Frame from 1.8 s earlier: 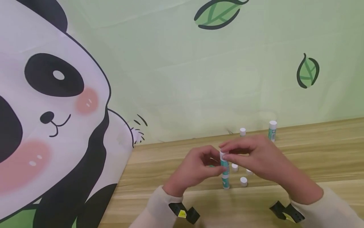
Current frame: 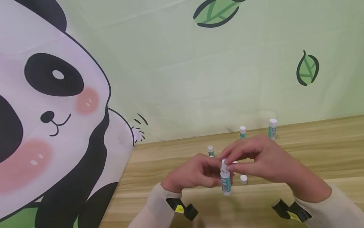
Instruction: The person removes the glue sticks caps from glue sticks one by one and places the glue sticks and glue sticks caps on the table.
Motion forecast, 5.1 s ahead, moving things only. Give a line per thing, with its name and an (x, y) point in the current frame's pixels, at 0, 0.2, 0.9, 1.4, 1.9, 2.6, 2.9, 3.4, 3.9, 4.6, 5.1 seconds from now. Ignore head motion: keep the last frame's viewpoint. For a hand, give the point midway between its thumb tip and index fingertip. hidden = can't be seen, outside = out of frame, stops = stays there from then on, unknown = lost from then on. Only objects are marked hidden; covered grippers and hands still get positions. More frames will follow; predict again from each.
teal and white glue stick: (226, 183) (222, 175) (202, 147) (198, 150) (201, 156) stops
white glue stick cap: (224, 165) (225, 160) (232, 145) (237, 152) hidden hidden hidden hidden (251, 160) stops
left hand: (221, 174) (217, 168) (201, 145) (196, 147) (199, 152) (199, 154) (199, 154) (199, 153) (197, 146) (210, 135) (219, 132)
right hand: (223, 164) (223, 160) (225, 145) (231, 152) (238, 155) (243, 157) (242, 157) (240, 155) (240, 149) (235, 134) (235, 131)

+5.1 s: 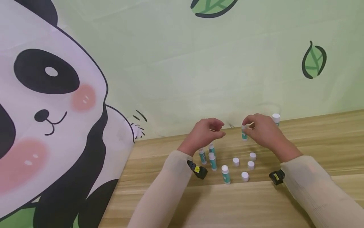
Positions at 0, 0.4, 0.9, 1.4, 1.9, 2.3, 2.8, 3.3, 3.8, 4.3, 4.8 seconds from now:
teal and white glue stick: (244, 134) (244, 134) (244, 135) (242, 132) (235, 132) (227, 133) (222, 141) (221, 151) (223, 159) (223, 165) (220, 154)
white glue stick cap: (244, 127) (244, 124) (244, 125) (242, 123) (234, 123) (226, 124) (221, 132) (220, 140) (221, 148) (221, 153) (219, 144)
left hand: (220, 128) (224, 128) (225, 128) (225, 128) (225, 128) (224, 129) (219, 138) (218, 147) (220, 155) (220, 158) (218, 151)
right hand: (236, 127) (236, 124) (234, 124) (233, 122) (226, 122) (218, 124) (213, 130) (212, 138) (213, 149) (215, 153) (213, 145)

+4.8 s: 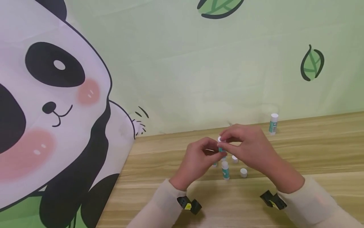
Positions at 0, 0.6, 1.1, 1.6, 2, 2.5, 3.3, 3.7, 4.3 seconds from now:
teal and white glue stick: (221, 149) (225, 161) (222, 152) (224, 164) (223, 167) (221, 165) (214, 162) (206, 163) (204, 164)
white glue stick cap: (221, 140) (222, 150) (222, 143) (222, 153) (221, 154) (222, 148) (235, 148) (242, 157) (249, 163)
left hand: (219, 148) (222, 153) (220, 149) (220, 156) (219, 160) (218, 161) (211, 159) (204, 160) (202, 162)
right hand: (215, 142) (217, 149) (215, 142) (215, 149) (215, 151) (217, 147) (229, 148) (236, 158) (242, 165)

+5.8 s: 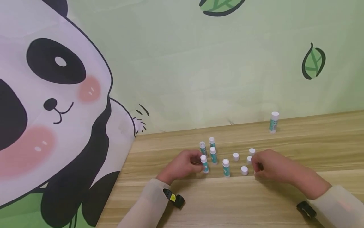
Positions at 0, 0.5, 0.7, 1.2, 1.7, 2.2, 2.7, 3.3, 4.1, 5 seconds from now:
left hand: (202, 162) (201, 162) (198, 157) (203, 143) (216, 138) (227, 133) (230, 129) (234, 127) (239, 126) (239, 126)
right hand: (248, 170) (249, 171) (250, 169) (254, 159) (260, 143) (266, 131) (267, 123) (266, 117) (263, 115) (258, 115)

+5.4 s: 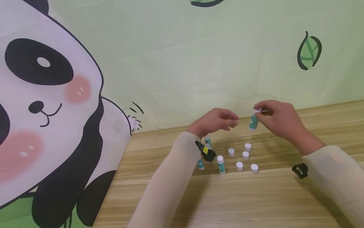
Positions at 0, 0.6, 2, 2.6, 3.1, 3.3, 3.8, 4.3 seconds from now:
larger teal glue stick with white cap: (255, 120) (244, 127) (224, 145) (224, 154) (222, 158) (222, 161) (224, 169) (223, 149)
left hand: (232, 121) (230, 124) (221, 146) (222, 151) (220, 154) (220, 157) (220, 162) (220, 148)
right hand: (248, 112) (237, 117) (218, 139) (216, 143) (215, 147) (215, 150) (217, 156) (216, 139)

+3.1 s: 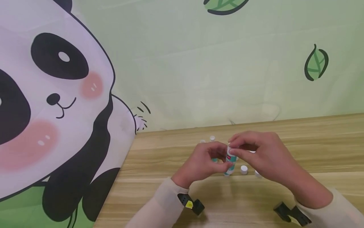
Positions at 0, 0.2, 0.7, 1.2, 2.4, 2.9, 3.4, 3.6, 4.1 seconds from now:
larger teal glue stick with white cap: (231, 159) (231, 162) (233, 169) (232, 151) (235, 180) (235, 165) (232, 157) (232, 159) (230, 182)
left hand: (227, 156) (227, 159) (227, 164) (228, 150) (230, 172) (230, 163) (226, 156) (226, 158) (226, 172)
right hand: (224, 149) (224, 151) (227, 157) (225, 141) (225, 167) (223, 158) (223, 148) (224, 150) (224, 165)

